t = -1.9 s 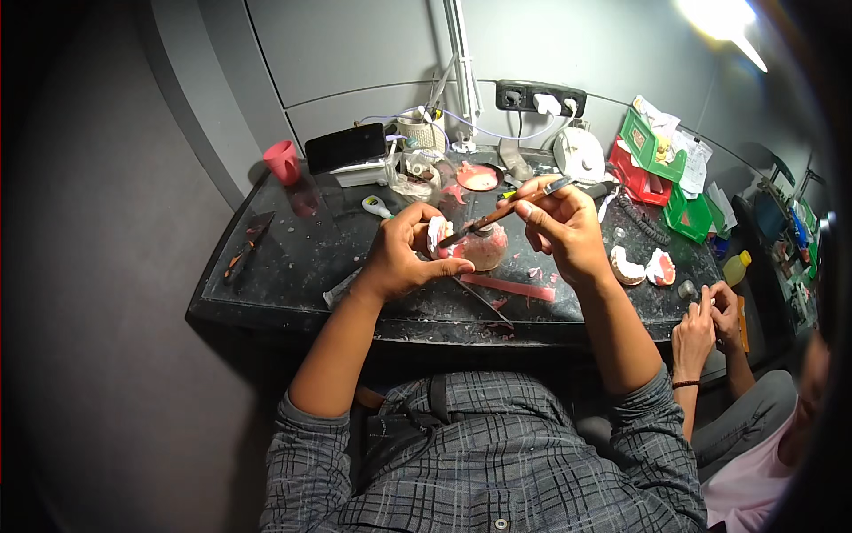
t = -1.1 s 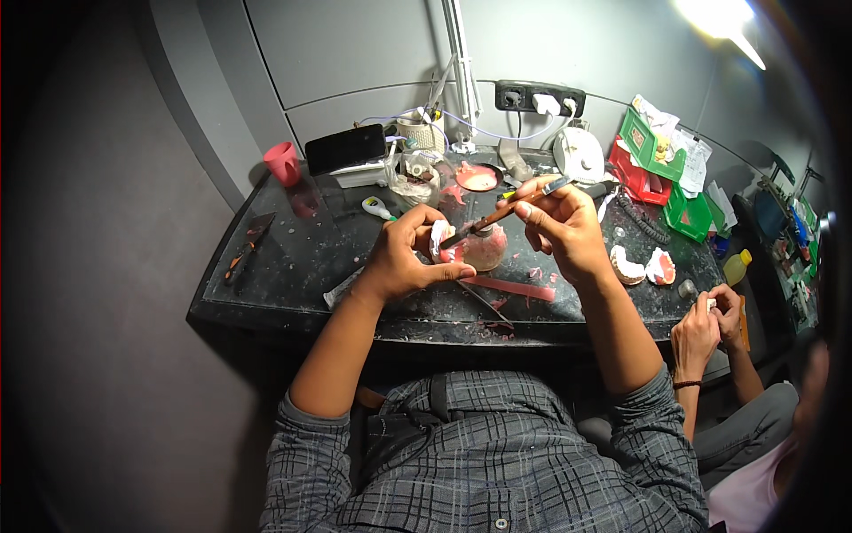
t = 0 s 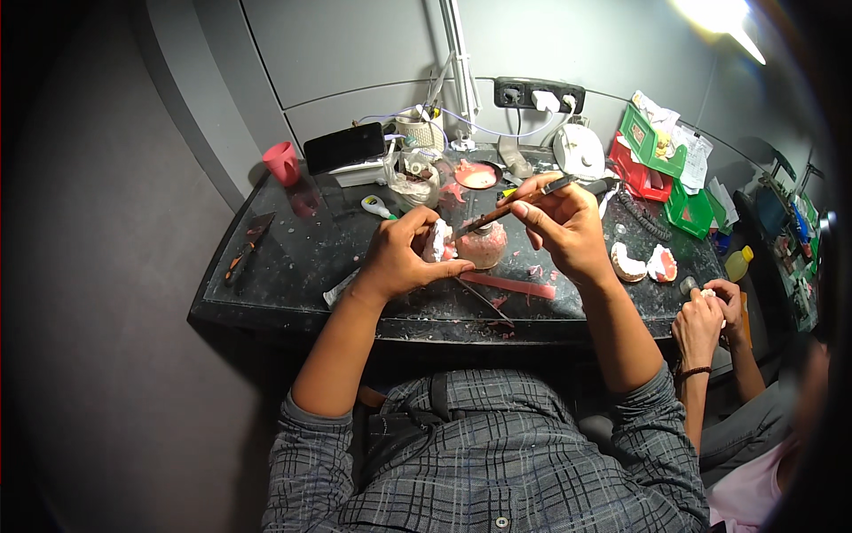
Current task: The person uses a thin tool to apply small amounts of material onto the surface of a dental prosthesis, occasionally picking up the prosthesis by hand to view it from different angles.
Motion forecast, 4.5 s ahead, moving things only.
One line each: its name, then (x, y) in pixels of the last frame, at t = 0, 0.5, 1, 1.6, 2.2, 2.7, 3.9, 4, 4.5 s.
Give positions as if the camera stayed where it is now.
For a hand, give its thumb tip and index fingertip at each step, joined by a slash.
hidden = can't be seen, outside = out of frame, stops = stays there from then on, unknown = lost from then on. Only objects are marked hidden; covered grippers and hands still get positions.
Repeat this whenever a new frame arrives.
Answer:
pink wax denture on white plaster cast: (441, 240) (439, 233) (434, 232) (436, 223) (424, 223) (421, 227) (435, 233) stops
wooden-handled wax knife: (505, 209) (537, 188) (535, 189) (541, 185) (539, 184) (538, 188) (503, 203) stops
left hand: (463, 266)/(438, 234) (460, 254)/(442, 215) (457, 252)/(440, 211) (450, 239)/(443, 206) (444, 234)/(436, 206) (442, 239)/(433, 209) (468, 259)/(449, 214) (468, 258)/(448, 212) (466, 255)/(442, 210)
right hand: (519, 203)/(520, 191) (550, 178)/(553, 175) (545, 181)/(548, 177) (548, 177)/(552, 172) (547, 178)/(551, 172) (547, 179)/(551, 174) (518, 194)/(519, 188) stops

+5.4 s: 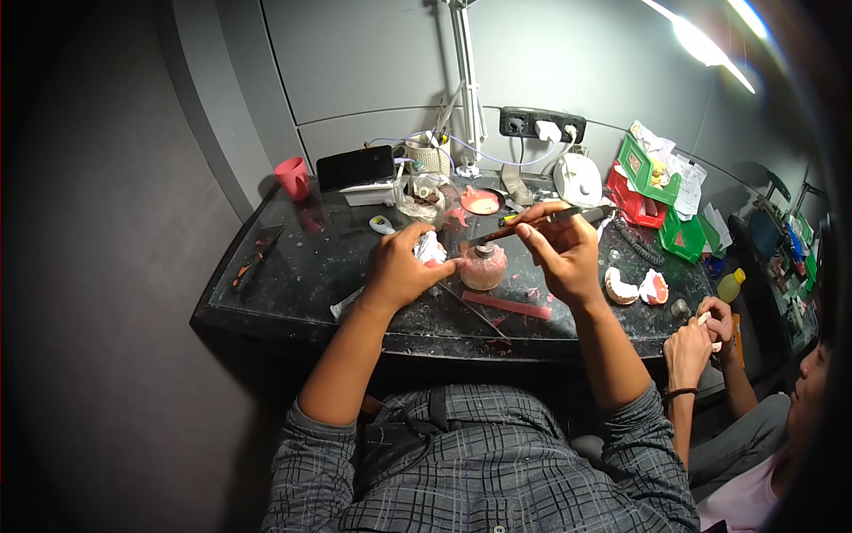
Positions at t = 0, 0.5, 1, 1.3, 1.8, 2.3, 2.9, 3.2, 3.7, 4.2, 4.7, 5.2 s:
pink wax denture on white plaster cast: (429, 249) (428, 249) (432, 243) (440, 240) (445, 241) (451, 247) (453, 250) (452, 251) (446, 253) (444, 254) (447, 252) (449, 249)
wooden-handled wax knife: (513, 229) (496, 242) (539, 218) (536, 221) (509, 230) (506, 231) (507, 232) (508, 231) (513, 226) (512, 228) (542, 212) (537, 215)
left hand: (460, 267)/(431, 231) (462, 266)/(430, 232) (457, 259)/(438, 216) (462, 270)/(442, 216) (467, 278)/(448, 220) (470, 285)/(455, 226) (470, 286)/(459, 227) (470, 289)/(462, 229) (465, 279)/(460, 226) stops
right hand: (523, 228)/(525, 217) (500, 250)/(501, 237) (553, 208)/(553, 205) (549, 211)/(548, 211) (523, 222)/(522, 215) (522, 225)/(521, 216) (527, 223)/(525, 216) (526, 222)/(525, 215) (527, 219)/(527, 213) (525, 221)/(527, 213) (553, 204)/(554, 201) (547, 207)/(550, 204)

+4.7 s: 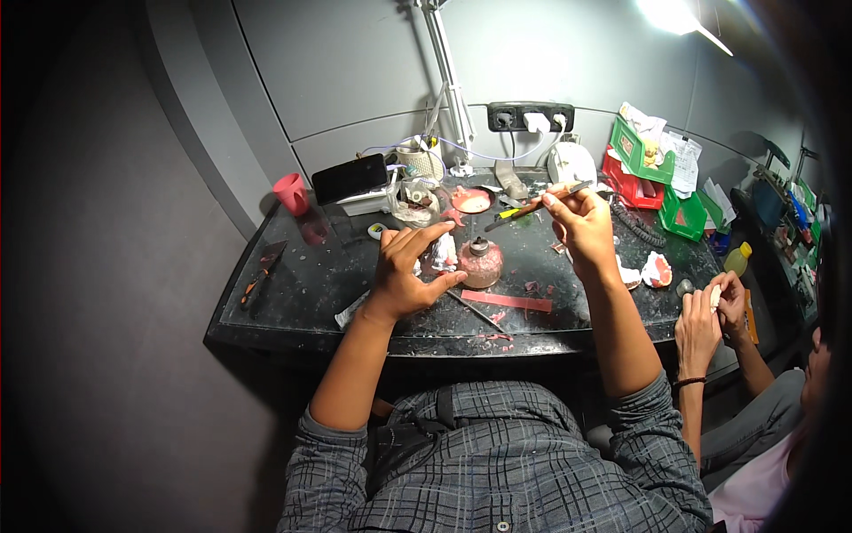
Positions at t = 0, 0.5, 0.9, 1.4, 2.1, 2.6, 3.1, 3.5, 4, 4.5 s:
pink wax denture on white plaster cast: (442, 253) (444, 250) (444, 250) (444, 252) (445, 254) (447, 253) (448, 256) (448, 255) (429, 235) (411, 232)
wooden-handled wax knife: (534, 205) (532, 209) (529, 209) (501, 221) (503, 221) (501, 230) (502, 225) (505, 221) (549, 235) (592, 272)
left hand: (462, 278)/(452, 227) (459, 278)/(451, 228) (460, 278)/(450, 227) (463, 282)/(452, 229) (460, 281)/(454, 230) (460, 285)/(454, 232) (459, 283)/(450, 231) (457, 282)/(449, 230) (417, 230)/(428, 206) (378, 210)/(420, 210)
right hand: (543, 196)/(545, 193) (538, 199)/(541, 196) (534, 201)/(536, 197) (515, 214)/(514, 207) (515, 215)/(516, 207) (513, 218)/(513, 210) (512, 218)/(512, 209) (517, 211)/(517, 206) (535, 219)/(552, 215) (486, 290)/(500, 245)

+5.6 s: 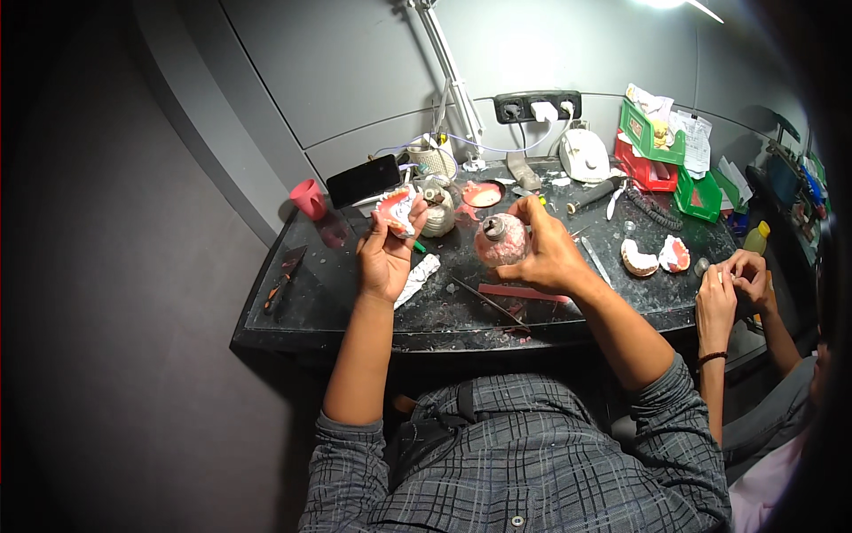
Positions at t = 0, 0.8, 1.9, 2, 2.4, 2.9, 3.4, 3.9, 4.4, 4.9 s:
pink wax denture on white plaster cast: (398, 211) (417, 220) (425, 221) (424, 220) (417, 223) (423, 227) (424, 227) (426, 225) (430, 219) (433, 220)
round wax-coated glass spirit lamp: (502, 240) (489, 243) (486, 247) (485, 248) (492, 236) (480, 256) (479, 257) (486, 247) (497, 233) (490, 245)
left hand: (374, 214)/(397, 213) (432, 235)/(402, 210) (436, 236)/(411, 213) (434, 236)/(409, 212) (437, 232)/(404, 203) (443, 233)/(412, 210) (439, 231)/(414, 211) (442, 235)/(416, 205) (446, 241)/(420, 207) (444, 243)/(421, 208)
right hand: (498, 269)/(515, 219) (484, 277)/(491, 216) (478, 282)/(487, 223) (478, 282)/(487, 224) (483, 268)/(497, 213) (475, 290)/(480, 232) (476, 289)/(479, 232) (480, 280)/(488, 221) (490, 263)/(500, 209) (486, 280)/(492, 223)

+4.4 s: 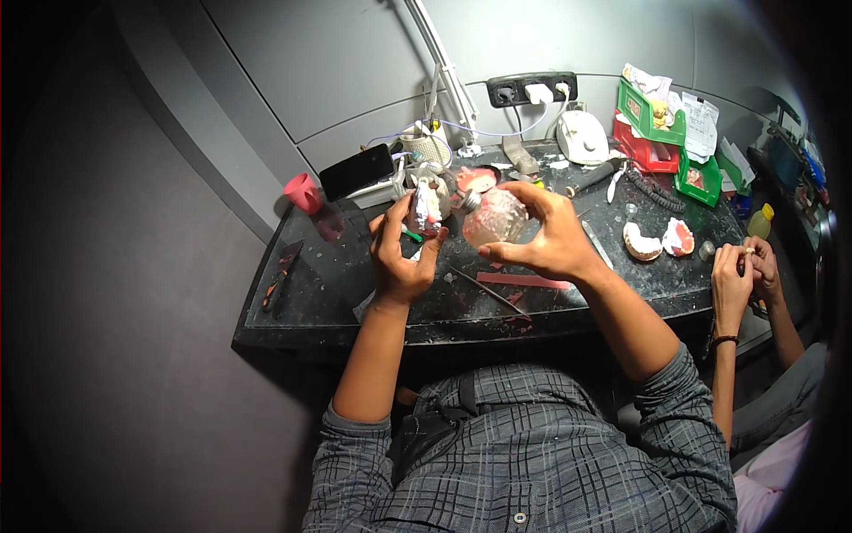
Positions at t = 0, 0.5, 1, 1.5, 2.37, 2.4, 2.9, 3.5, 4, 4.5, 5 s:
round wax-coated glass spirit lamp: (493, 220) (486, 232) (494, 219) (488, 232) (490, 230) (490, 230) (490, 231) (503, 219) (488, 241) (496, 225) (492, 232)
right hand: (487, 251)/(496, 195) (484, 268)/(488, 209) (486, 250)/(498, 200) (482, 264)/(490, 207) (485, 262)/(494, 211) (485, 262)/(494, 212) (485, 262)/(494, 210) (499, 248)/(504, 200) (489, 273)/(492, 216) (491, 255)/(500, 207) (489, 262)/(497, 211)

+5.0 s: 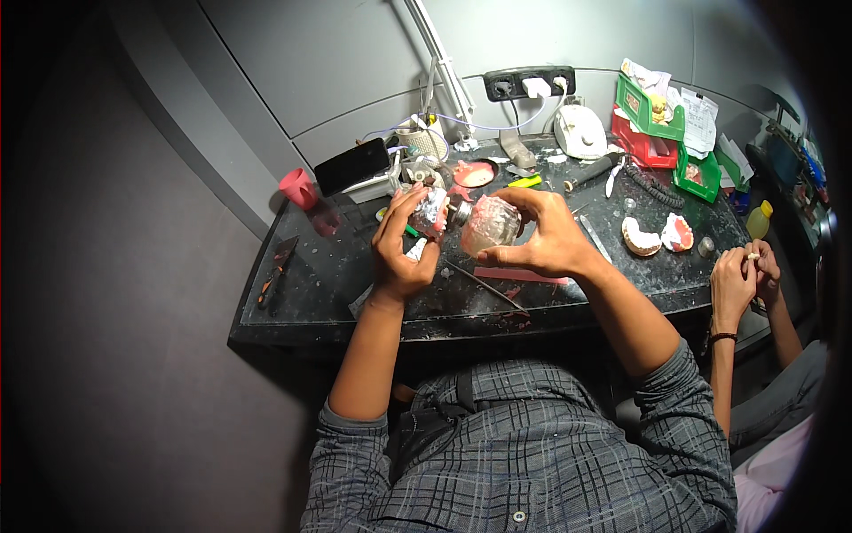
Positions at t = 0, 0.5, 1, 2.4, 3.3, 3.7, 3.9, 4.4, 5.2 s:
round wax-coated glass spirit lamp: (489, 227) (492, 223) (499, 212) (490, 224) (492, 224) (488, 231) (491, 224) stops
left hand: (430, 234)/(425, 192) (429, 236)/(425, 191) (424, 244)/(426, 195) (409, 248)/(434, 204) (429, 246)/(430, 198) stops
right hand: (486, 257)/(493, 206) (487, 252)/(494, 202) (495, 240)/(498, 197) (488, 257)/(489, 200) (488, 255)/(491, 203) (486, 261)/(489, 209) (488, 256)/(493, 206) (484, 259)/(490, 208) (486, 251)/(495, 206)

